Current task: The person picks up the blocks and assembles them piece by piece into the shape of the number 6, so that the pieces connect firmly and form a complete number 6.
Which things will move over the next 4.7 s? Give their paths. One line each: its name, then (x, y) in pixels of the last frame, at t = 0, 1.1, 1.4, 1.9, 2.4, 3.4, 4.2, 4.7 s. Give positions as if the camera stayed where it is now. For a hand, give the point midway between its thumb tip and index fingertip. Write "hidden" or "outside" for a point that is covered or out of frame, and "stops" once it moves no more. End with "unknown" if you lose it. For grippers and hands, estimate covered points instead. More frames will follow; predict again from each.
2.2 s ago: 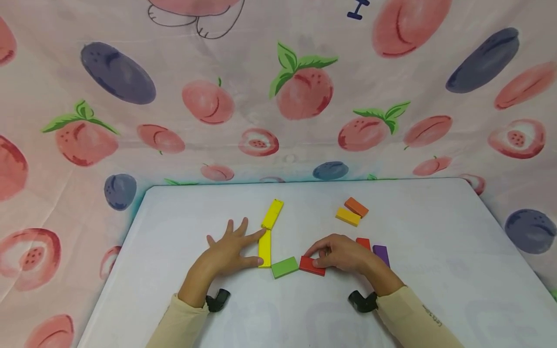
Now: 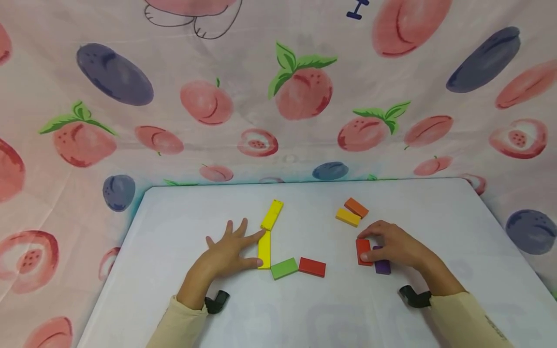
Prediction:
red rectangular block: (364, 251) (363, 255) (362, 255) (349, 263) (342, 274) (337, 282) (335, 287) (333, 288)
right hand: (359, 248) (360, 252) (360, 249) (349, 255) (341, 263) (334, 271) (336, 277) (336, 278)

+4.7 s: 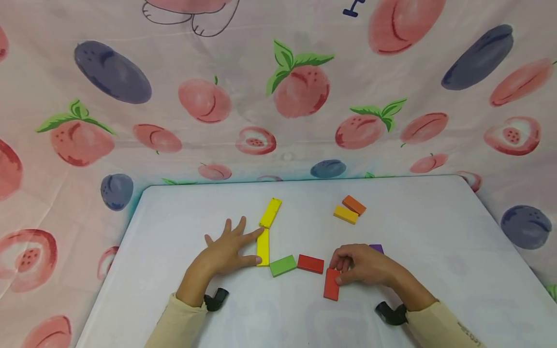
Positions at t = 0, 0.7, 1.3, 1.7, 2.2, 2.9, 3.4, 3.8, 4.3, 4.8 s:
right hand: (334, 275) (332, 274) (332, 275) (332, 276) (332, 276) (331, 275) (334, 268) (351, 253) (370, 249) (374, 253)

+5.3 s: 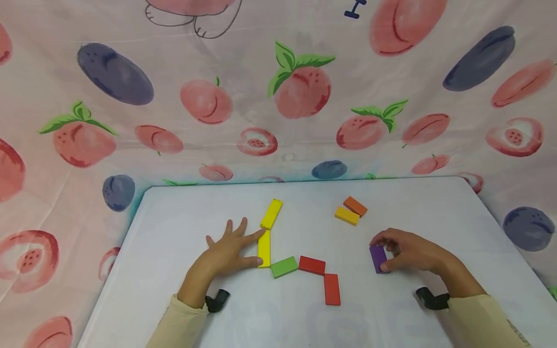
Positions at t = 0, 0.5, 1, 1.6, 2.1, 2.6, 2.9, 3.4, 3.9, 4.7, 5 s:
purple rectangular block: (379, 259) (379, 259) (375, 258) (362, 264) (337, 274) (319, 288) (314, 295) (309, 303) stops
right hand: (376, 256) (376, 257) (371, 254) (356, 257) (340, 273) (324, 288) (315, 293) (310, 302) (309, 301) (312, 305) (313, 306)

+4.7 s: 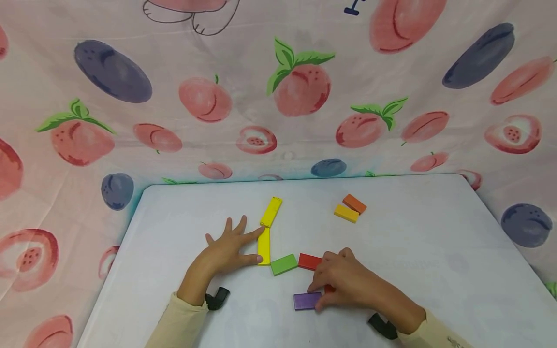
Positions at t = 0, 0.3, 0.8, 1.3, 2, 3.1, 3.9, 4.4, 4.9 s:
purple rectangular block: (307, 301) (308, 302) (308, 304) (310, 308) (314, 312) stops
right hand: (312, 302) (313, 304) (313, 306) (317, 308) (320, 312) (323, 312) (322, 310) (324, 268) (350, 217)

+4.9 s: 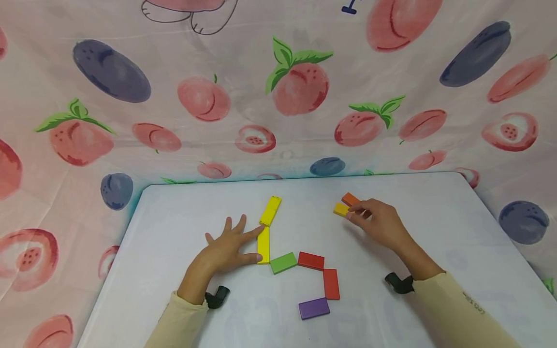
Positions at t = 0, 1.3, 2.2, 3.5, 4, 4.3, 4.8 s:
orange rectangular block: (351, 200) (352, 201) (352, 205) (359, 208) (345, 222) (327, 236) (307, 259)
right hand: (349, 215) (354, 200) (356, 207) (357, 203) (342, 218) (327, 232) (305, 252)

